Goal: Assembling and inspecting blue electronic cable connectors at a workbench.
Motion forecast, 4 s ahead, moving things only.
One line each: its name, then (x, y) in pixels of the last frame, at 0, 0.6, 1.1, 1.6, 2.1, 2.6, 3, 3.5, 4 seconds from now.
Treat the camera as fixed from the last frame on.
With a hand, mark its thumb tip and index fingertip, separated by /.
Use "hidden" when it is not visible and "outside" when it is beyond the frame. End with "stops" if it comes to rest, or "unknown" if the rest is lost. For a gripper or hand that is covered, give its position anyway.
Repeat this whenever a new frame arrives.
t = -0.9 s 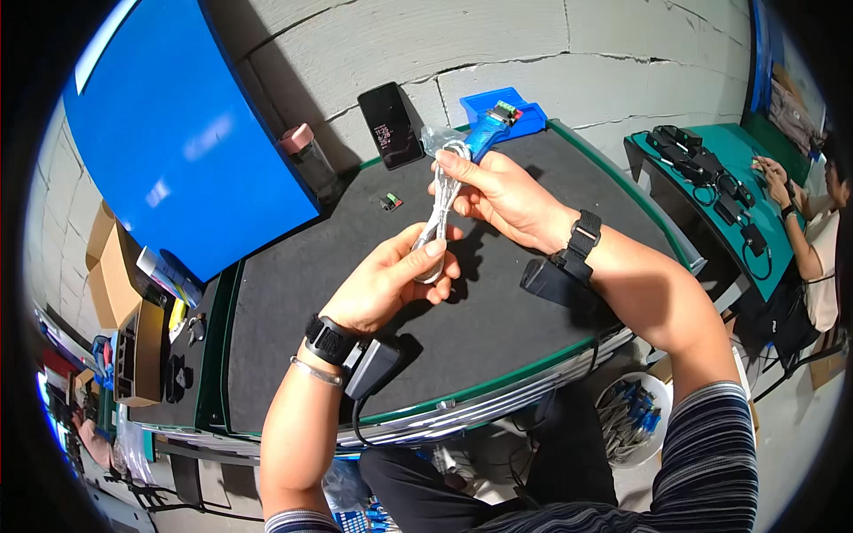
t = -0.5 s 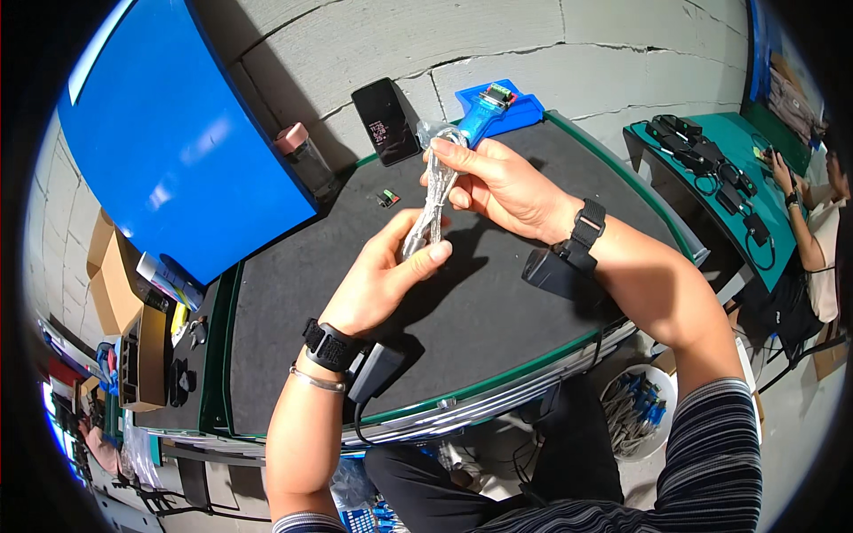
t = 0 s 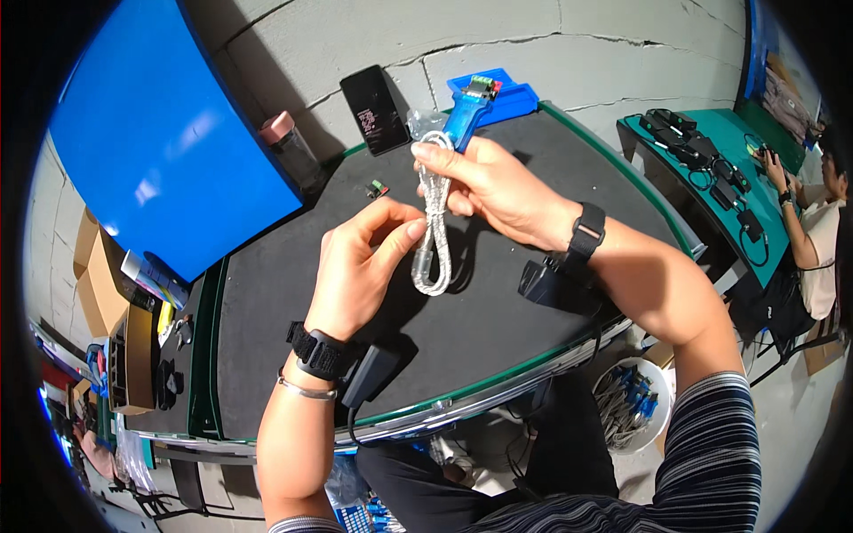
coiled silver cable with blue connector: (436, 180) (432, 176) (426, 177) (431, 167) (436, 163) (428, 166) (427, 169) (426, 165) (391, 163)
left hand: (420, 229)/(418, 224) (435, 229)/(439, 229) (412, 229)/(396, 224) (443, 251)/(419, 232) (445, 251)/(418, 249) (441, 245)/(421, 228) (437, 239)/(428, 245) (445, 245)/(436, 236) (402, 218)/(398, 218)
right hand: (421, 148)/(423, 178) (427, 149)/(408, 171) (423, 173)/(407, 163) (438, 149)/(410, 142) (455, 110)/(412, 146) (443, 130)/(405, 152) (441, 130)/(402, 158) (442, 128)/(402, 155) (420, 191)/(410, 203)

